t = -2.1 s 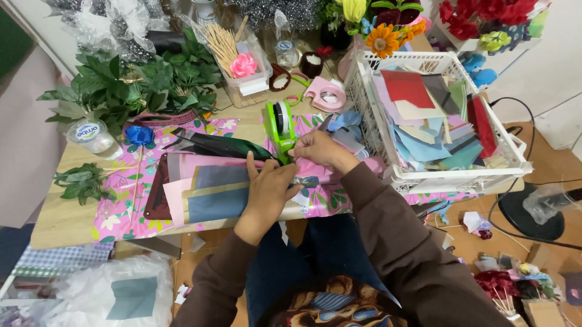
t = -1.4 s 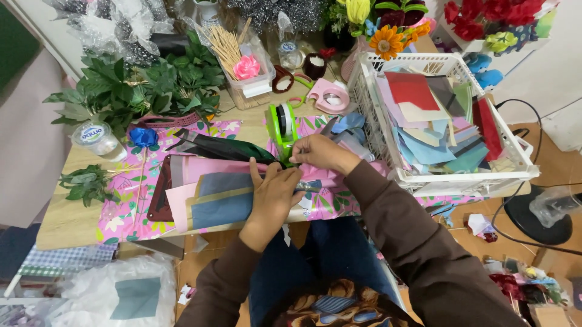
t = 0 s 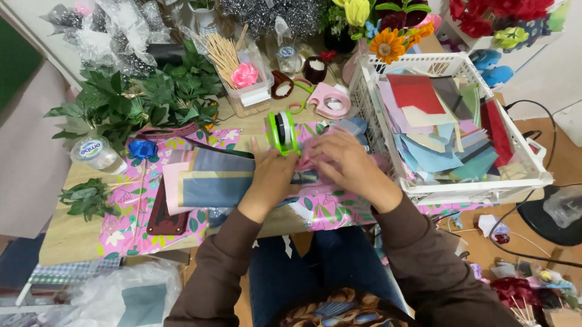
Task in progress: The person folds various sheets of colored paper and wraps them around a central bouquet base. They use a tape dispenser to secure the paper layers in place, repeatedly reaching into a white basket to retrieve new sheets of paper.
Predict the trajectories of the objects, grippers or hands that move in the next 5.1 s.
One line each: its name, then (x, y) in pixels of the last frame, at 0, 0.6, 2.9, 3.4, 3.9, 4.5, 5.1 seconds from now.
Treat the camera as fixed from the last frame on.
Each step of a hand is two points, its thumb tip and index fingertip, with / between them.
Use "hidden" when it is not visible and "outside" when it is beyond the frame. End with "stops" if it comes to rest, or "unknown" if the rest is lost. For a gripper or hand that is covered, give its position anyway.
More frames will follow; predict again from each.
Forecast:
paper-wrapped bouquet: (242, 182) (245, 171) (265, 171) stops
pale pink paper sheet: hidden hidden (448, 60) (416, 115) (416, 109) stops
dark red paper sheet: (496, 132) (496, 132) (496, 132) (496, 132) (497, 117) (524, 96) (432, 148)
left hand: (298, 189)/(293, 167) (298, 188)/(292, 159) (321, 224)/(300, 193) (325, 223)/(327, 214) (324, 228)/(329, 217) (332, 227)/(338, 218) (339, 228)/(345, 222)
right hand: (312, 166)/(306, 158) (333, 177)/(337, 145) (485, 79)/(492, 81) (418, 138)/(416, 118) (499, 100)/(502, 96) (566, 83)/(569, 84) (478, 97)/(488, 86)

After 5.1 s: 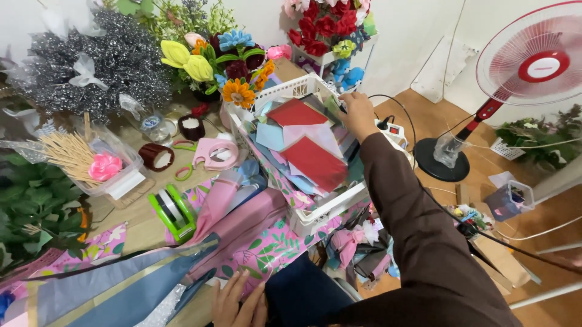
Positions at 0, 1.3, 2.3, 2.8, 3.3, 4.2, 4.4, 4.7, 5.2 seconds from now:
navy blue paper sheet: hidden hidden (371, 90) (323, 130) (267, 237) (238, 291) (221, 289) (209, 300) (214, 320)
left hand: (261, 293)/(263, 285) (262, 288)/(266, 280) (263, 289)/(266, 279) (268, 289)/(271, 278) (266, 299)/(208, 258) (206, 297)/(212, 271) (190, 314)/(214, 272) (248, 304)/(182, 293) outside/(162, 309)
right hand: (337, 110)/(340, 99) (338, 95)/(340, 104) (413, 72)/(410, 74) (329, 91)/(329, 88) (264, 278)/(257, 273) outside/(229, 290) (256, 299)/(231, 288) (252, 315)/(223, 290) outside/(232, 320)

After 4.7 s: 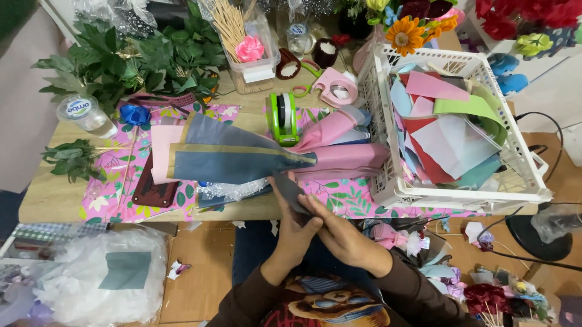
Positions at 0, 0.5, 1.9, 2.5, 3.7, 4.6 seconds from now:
paper-wrapped bouquet: (259, 159) (259, 159) (259, 159) (259, 159) (259, 159) (248, 154)
navy blue paper sheet: (291, 195) (290, 211) (301, 202) (315, 193) (318, 176) (342, 134)
left hand: (323, 217)/(269, 178) (282, 215)/(255, 179) (267, 196)/(294, 182) (302, 201)/(291, 180) (298, 176)/(293, 166) (290, 170)/(289, 152)
right hand: (317, 229)/(307, 195) (304, 245)/(307, 220) (322, 205)/(322, 196) (314, 194)/(315, 181) (309, 174)/(305, 173) (298, 149)/(295, 145)

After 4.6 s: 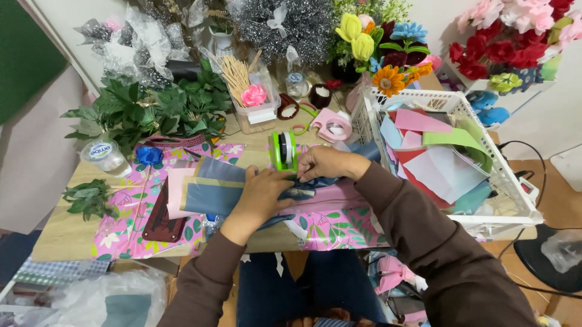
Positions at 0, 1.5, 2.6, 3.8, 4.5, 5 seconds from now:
paper-wrapped bouquet: (255, 189) (245, 192) (245, 193) (244, 195) (245, 201) (243, 203)
navy blue paper sheet: (341, 168) (345, 153) (335, 155) (353, 172) stops
right hand: (301, 183)/(298, 180) (286, 155)/(292, 154) (292, 206)/(292, 210) (291, 176)/(299, 176) (291, 178)/(299, 175) (289, 181)/(300, 176)

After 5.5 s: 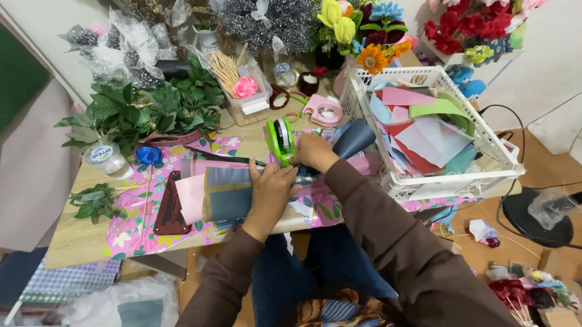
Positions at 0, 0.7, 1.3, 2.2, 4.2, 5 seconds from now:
paper-wrapped bouquet: (251, 187) (253, 187) (257, 177) stops
navy blue paper sheet: (349, 143) (359, 154) (332, 150) (341, 141) stops
light green paper strip: (440, 109) (440, 109) (440, 109) (440, 109) (451, 56) (392, 122)
left hand: (302, 188)/(296, 170) (303, 189)/(295, 172) (293, 186)/(287, 167) (312, 186)/(315, 148) (333, 218)/(339, 205) (341, 225)/(346, 219)
right hand: (293, 164)/(301, 157) (313, 185)/(305, 173) (339, 168)/(338, 131) (349, 178)/(371, 148) (456, 67)/(469, 46) (466, 79)/(472, 72)

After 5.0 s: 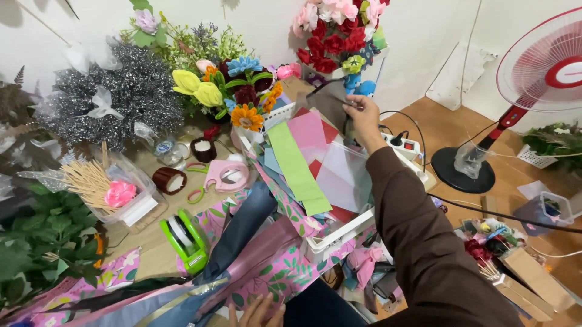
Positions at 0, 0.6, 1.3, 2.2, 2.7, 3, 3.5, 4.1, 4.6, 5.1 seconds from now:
paper-wrapped bouquet: (164, 302) (164, 302) (164, 302) (164, 302) (163, 314) (150, 301) (153, 300) outside stops
navy blue paper sheet: (239, 227) (239, 227) (239, 227) (239, 227) (249, 229) (227, 219) (234, 223) (232, 238) stops
mauve-gray paper sheet: (327, 102) (349, 84) (303, 138) (308, 149) stops
gray-brown paper sheet: hidden hidden hidden (327, 177) (360, 176) (348, 180) (342, 190) (241, 306) (259, 323) (325, 203)
left hand: (282, 310)/(284, 303) (283, 310)/(286, 304) (289, 313)/(290, 304) outside/(258, 316) (200, 294)/(201, 260) (205, 296)/(195, 254) (213, 296)/(193, 255) outside/(190, 317) (240, 325)/(235, 315) outside/(235, 320)
right hand: (344, 105)/(346, 98) (366, 88)/(376, 77) (306, 155)/(310, 131) (326, 204)/(326, 166) (357, 197)/(361, 177) (348, 201)/(352, 180) (340, 219)/(341, 189) (264, 304)/(251, 282) outside/(251, 311) (333, 182)/(326, 159)

